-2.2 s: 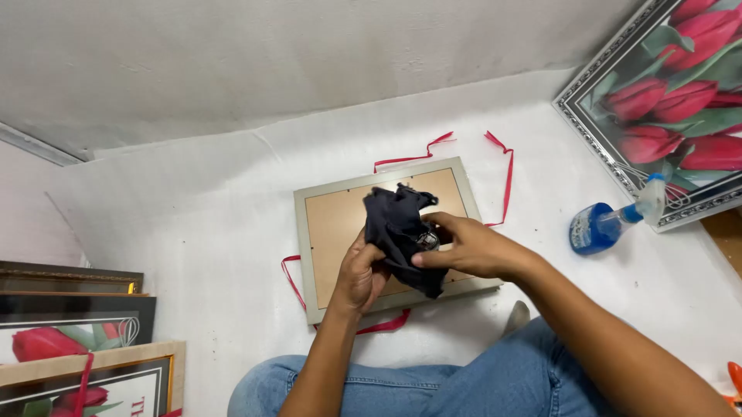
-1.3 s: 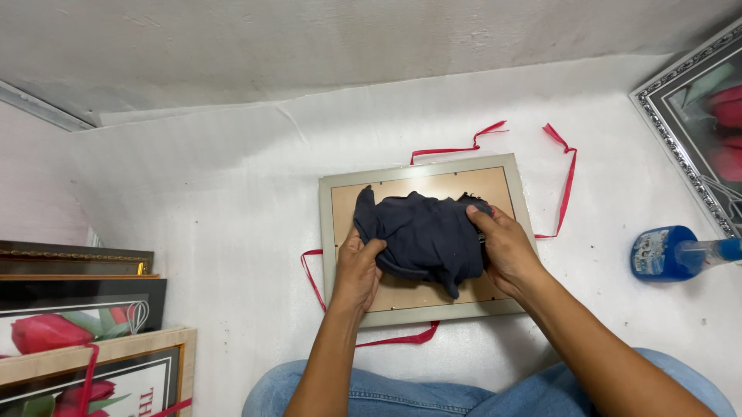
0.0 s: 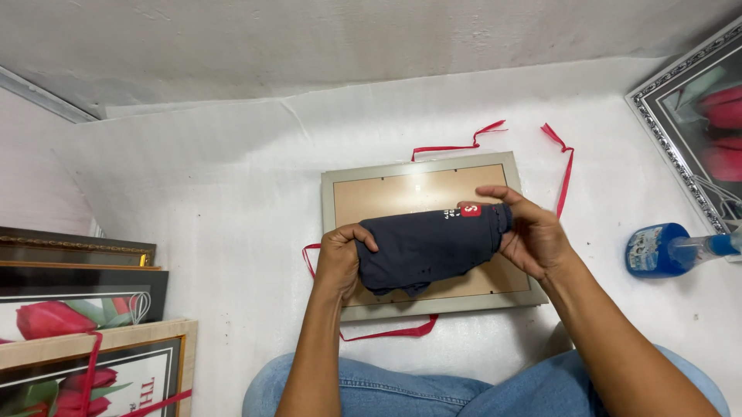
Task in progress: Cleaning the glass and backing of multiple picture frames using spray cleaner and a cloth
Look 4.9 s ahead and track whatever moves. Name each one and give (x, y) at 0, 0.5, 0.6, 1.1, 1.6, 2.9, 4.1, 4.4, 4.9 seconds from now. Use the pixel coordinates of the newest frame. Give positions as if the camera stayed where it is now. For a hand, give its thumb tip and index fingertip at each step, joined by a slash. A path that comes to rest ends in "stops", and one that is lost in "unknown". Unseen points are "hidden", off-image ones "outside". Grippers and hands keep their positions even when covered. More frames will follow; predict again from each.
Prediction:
dark navy cloth with red and white print: (431, 247) (437, 215) (441, 215) (494, 168) (374, 285) (498, 250) (384, 253) (401, 224) (468, 190)
left hand: (374, 241)/(373, 249) (386, 235)/(375, 238) (403, 245)/(398, 244) (329, 243)/(311, 222) (320, 242)/(323, 223) (333, 227)/(319, 213) (318, 219)/(327, 224) (336, 227)/(326, 221) (315, 214)/(329, 226)
right hand: (504, 208)/(481, 189) (527, 187)/(470, 186) (494, 208)/(430, 218) (479, 194)/(507, 185) (386, 321)/(352, 295) (467, 283)/(480, 247) (338, 283)/(341, 252) (368, 256)/(367, 222) (419, 185)/(434, 165)

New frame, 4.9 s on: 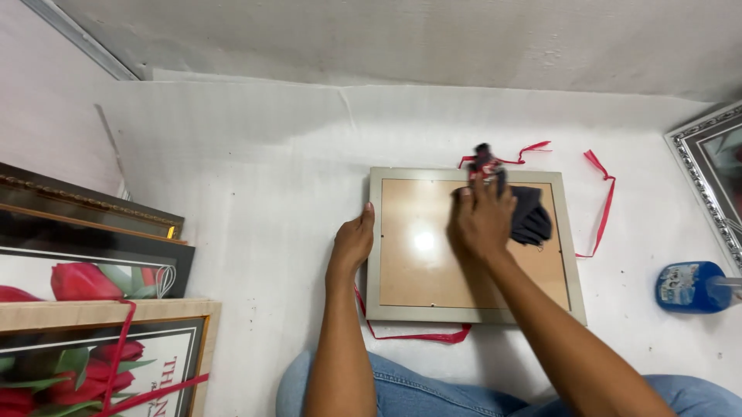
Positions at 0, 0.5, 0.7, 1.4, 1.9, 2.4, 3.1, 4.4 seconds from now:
dark navy cloth with red and white print: (510, 203) (445, 187) (529, 191) (517, 245) (407, 275) (523, 245) (484, 195) (535, 231)
left hand: (369, 205)/(370, 220) (374, 219)/(365, 218) (375, 219)/(364, 216) (373, 219)/(364, 215) (373, 220)/(364, 214) (374, 218)/(367, 214) (370, 224)/(362, 219) (370, 225)/(361, 219)
right hand: (465, 192)/(477, 175) (416, 207)/(413, 181) (503, 204)/(505, 180) (488, 266)/(501, 233) (384, 309)/(381, 270) (472, 234)/(499, 214) (464, 211)/(471, 184) (509, 248)/(516, 216)

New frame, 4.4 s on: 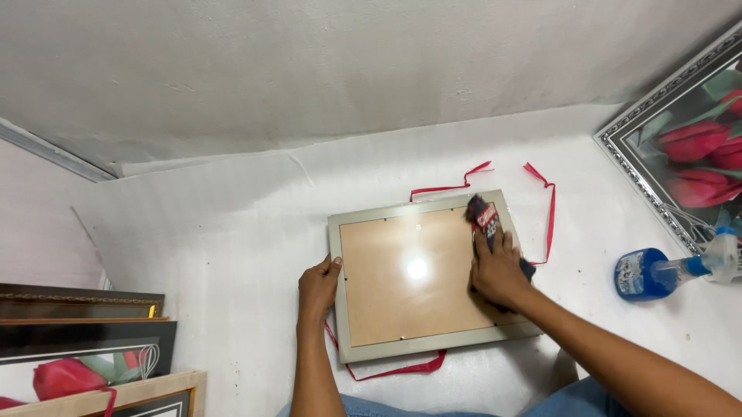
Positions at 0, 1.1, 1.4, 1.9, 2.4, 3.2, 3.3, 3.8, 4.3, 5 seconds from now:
dark navy cloth with red and white print: (496, 241) (477, 215) (486, 286) (397, 342) (441, 226) (561, 289) (550, 289) (549, 289) (570, 263) (574, 172)
black picture frame with tulip print and tan backing: (428, 273) (428, 273) (427, 272) (434, 276) (432, 276) (434, 269) (434, 270) (434, 275) (435, 238) (443, 221)
left hand: (338, 263)/(332, 258) (339, 263)/(333, 262) (338, 261)/(331, 262) (345, 264)/(338, 265) (346, 265)/(338, 263) (348, 263)/(335, 270) (350, 265)/(336, 274) (360, 254)/(342, 277) (352, 238)/(335, 259) (308, 248)/(305, 229)
right hand: (475, 261)/(477, 230) (457, 223)/(457, 202) (466, 325)/(466, 290) (371, 390)/(371, 350) (424, 243)/(420, 221) (527, 248)/(535, 248) (519, 250)/(530, 248) (519, 246)/(533, 249) (542, 201)/(551, 221) (579, 204)/(570, 176)

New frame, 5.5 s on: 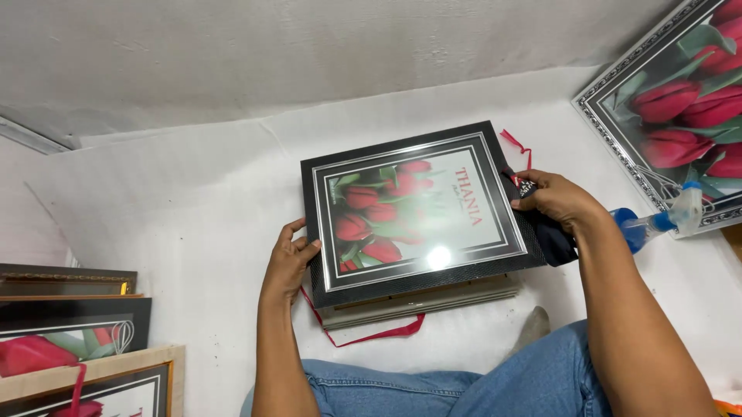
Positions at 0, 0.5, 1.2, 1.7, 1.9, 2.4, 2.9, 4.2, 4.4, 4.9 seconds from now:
dark navy cloth with red and white print: (550, 229) (534, 236) (531, 208) (459, 205) (442, 206) (403, 223) (323, 214) (399, 283) (335, 302) (318, 231)
black picture frame with tulip print and tan backing: (412, 213) (411, 225) (410, 230) (408, 233) (406, 230) (407, 234) (408, 242) stops
left hand: (321, 243)/(308, 220) (325, 247)/(312, 233) (328, 252)/(313, 238) (326, 249)/(309, 240) (328, 246)/(310, 240) (325, 251)/(311, 240) (322, 253)/(310, 242) (323, 251)/(311, 241) (323, 250)/(311, 239) (301, 230)/(317, 255)
right hand: (516, 208)/(516, 179) (506, 218)/(505, 194) (524, 193)/(541, 165) (467, 222)/(474, 190) (448, 222)/(464, 190) (433, 233)/(437, 210) (348, 221)/(353, 198) (400, 293)/(391, 260) (347, 315)/(339, 281) (324, 236)/(319, 209)

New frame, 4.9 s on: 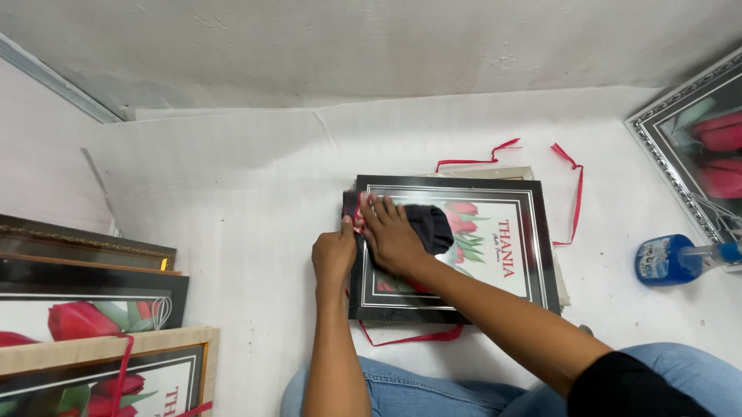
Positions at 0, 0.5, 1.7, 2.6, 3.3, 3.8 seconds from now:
dark navy cloth with red and white print: (406, 226) (467, 235) (597, 318) (621, 332) stops
black picture frame with tulip print and tan backing: (450, 247) (447, 249) (443, 251) (443, 252) (461, 203) (643, 122)
left hand: (344, 222)/(356, 250) (374, 238)/(347, 229) (370, 236)/(345, 239) (368, 219)/(357, 242) (362, 199)/(367, 215) (378, 225)/(386, 222)
right hand: (365, 231)/(362, 204) (502, 283)/(483, 249) (637, 331)/(640, 328) (525, 246)/(544, 244) (591, 197)/(586, 201) outside

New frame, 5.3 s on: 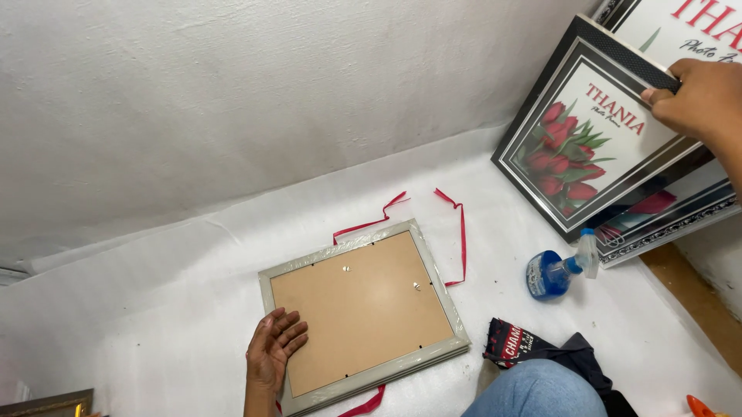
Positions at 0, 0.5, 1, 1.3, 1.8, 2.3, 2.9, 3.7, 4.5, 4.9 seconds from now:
dark navy cloth with red and white print: (539, 351) (539, 351) (539, 351) (539, 351) (539, 351) (539, 351) (522, 335) (337, 299) (344, 303) (345, 311)
left hand: (267, 322)/(282, 310) (269, 311)/(275, 313) (274, 316)/(271, 315) (287, 320)/(273, 319) (293, 320)/(281, 319) (292, 314)/(279, 312) (299, 312)/(282, 312) (371, 308)/(351, 281) (341, 301)/(330, 281) (364, 309)/(353, 281)

